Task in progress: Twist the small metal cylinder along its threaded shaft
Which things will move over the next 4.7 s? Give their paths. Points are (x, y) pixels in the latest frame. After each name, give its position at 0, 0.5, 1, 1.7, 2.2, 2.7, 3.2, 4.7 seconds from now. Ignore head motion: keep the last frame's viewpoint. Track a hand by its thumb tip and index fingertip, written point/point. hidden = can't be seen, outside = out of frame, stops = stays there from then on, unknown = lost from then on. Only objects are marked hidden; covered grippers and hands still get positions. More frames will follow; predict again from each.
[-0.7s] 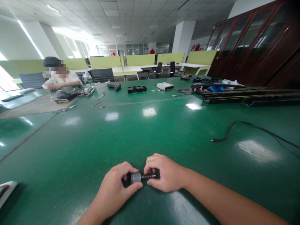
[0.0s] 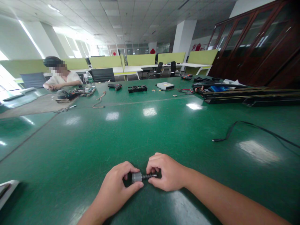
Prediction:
small black coil spring: (149, 176) (152, 173) (157, 164) (145, 174) (145, 174) (146, 172) (147, 172) (148, 177)
right hand: (151, 181)/(149, 177) (153, 177)/(152, 175) (158, 168)/(157, 167) (149, 179)/(141, 171) (148, 180)/(144, 175) (148, 179)/(144, 173) (149, 180)/(144, 173) (146, 183)/(143, 179)

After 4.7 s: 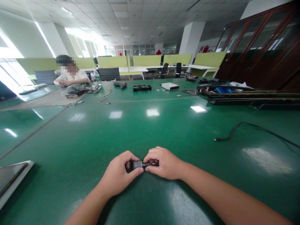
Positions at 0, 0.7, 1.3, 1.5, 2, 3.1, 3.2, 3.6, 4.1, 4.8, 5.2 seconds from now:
right hand: (147, 169)/(145, 166) (149, 167)/(147, 166) (152, 167)/(151, 165) (153, 166)/(152, 164) (153, 164)/(153, 163) (154, 166)/(148, 161) (154, 168)/(143, 158) (148, 169)/(144, 162) (147, 165)/(142, 163) (147, 167)/(143, 164) (149, 167)/(145, 165)

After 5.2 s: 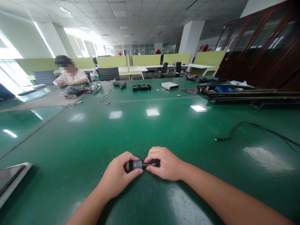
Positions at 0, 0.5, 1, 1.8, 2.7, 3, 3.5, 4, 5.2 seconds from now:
right hand: (149, 169)/(145, 166) (148, 170)/(147, 167) (149, 169)/(149, 166) (152, 168)/(153, 166) (152, 170)/(143, 162) (151, 168)/(146, 165) (151, 168)/(146, 166) (149, 170)/(146, 167) (149, 170)/(147, 168)

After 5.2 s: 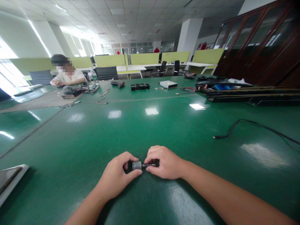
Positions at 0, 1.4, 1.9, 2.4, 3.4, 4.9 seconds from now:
small black coil spring: (148, 165) (159, 156) (155, 159) (146, 163) (147, 163) (148, 164)
right hand: (148, 169)/(146, 168) (157, 161)/(157, 159) (153, 164)/(152, 163) (149, 166)/(145, 164) (146, 168)/(142, 165) (149, 168)/(146, 166)

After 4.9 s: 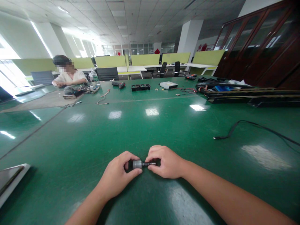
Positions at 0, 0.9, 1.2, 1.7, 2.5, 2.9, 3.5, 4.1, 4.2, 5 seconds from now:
small black coil spring: (149, 164) (159, 158) (158, 161) (146, 163) (147, 163) (148, 165) stops
right hand: (150, 168)/(146, 166) (160, 161)/(159, 160) (157, 165)/(157, 164) (150, 167)/(143, 160) (148, 169)/(144, 165) (147, 170)/(145, 167) (149, 170)/(148, 167) (149, 169)/(149, 167) (149, 169)/(149, 167) (155, 167)/(155, 166)

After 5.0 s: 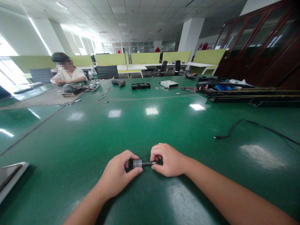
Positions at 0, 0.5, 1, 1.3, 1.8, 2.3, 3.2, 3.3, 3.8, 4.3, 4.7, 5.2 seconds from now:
small black coil spring: (150, 163) (159, 159) (146, 163) (146, 163) (148, 163) (148, 164) (149, 165) (150, 164) (159, 160) (146, 165) stops
right hand: (154, 166)/(154, 165) (158, 163)/(158, 162) (151, 167)/(143, 160) (151, 167)/(145, 163) (148, 169)/(143, 165) (149, 168)/(145, 166) (151, 169)/(150, 166) (151, 169)/(151, 166) (160, 163)/(158, 163) (151, 168)/(141, 159) (150, 168)/(145, 165) (149, 169)/(144, 165)

